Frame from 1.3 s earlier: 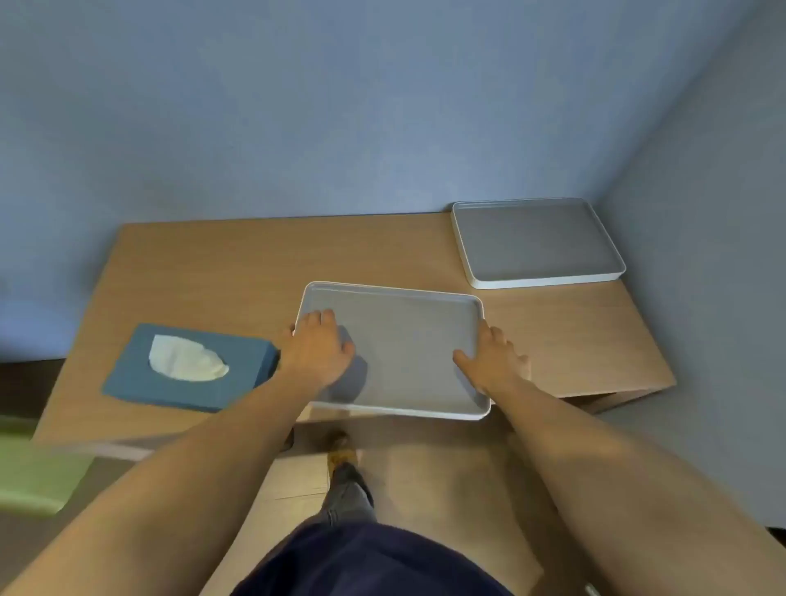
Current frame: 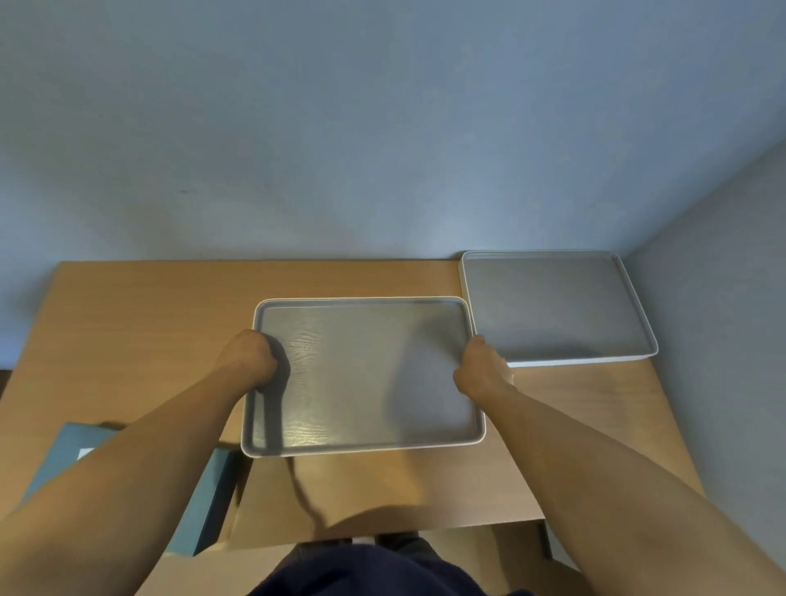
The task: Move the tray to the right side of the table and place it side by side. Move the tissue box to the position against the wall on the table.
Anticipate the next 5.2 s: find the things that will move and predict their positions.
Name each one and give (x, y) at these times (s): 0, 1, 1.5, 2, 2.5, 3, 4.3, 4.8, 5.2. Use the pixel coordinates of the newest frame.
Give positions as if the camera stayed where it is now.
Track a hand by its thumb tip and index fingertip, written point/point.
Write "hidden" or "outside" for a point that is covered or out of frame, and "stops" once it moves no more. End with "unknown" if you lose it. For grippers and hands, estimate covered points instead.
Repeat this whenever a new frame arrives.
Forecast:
gray rectangular tray: (364, 375) (371, 315) (374, 314) (381, 311) stops
blue tissue box: (129, 483) (129, 483) (129, 483) (129, 483) (129, 483) (143, 481) (97, 288) (94, 281) (98, 278)
left hand: (260, 361)/(255, 363) (280, 302)/(278, 307) (279, 293)/(271, 302) (247, 351)/(239, 332) (107, 500)/(71, 489) (43, 490)/(35, 497) (20, 285)/(29, 303) (22, 280)/(28, 296) (28, 277)/(35, 285)
right hand: (468, 372)/(477, 353) (468, 305)/(474, 293) (470, 306)/(473, 295) (345, 327)/(357, 306) (204, 473)/(239, 441) (194, 500)/(217, 478) (155, 287)/(152, 285) (152, 280)/(139, 276) (156, 276)/(142, 273)

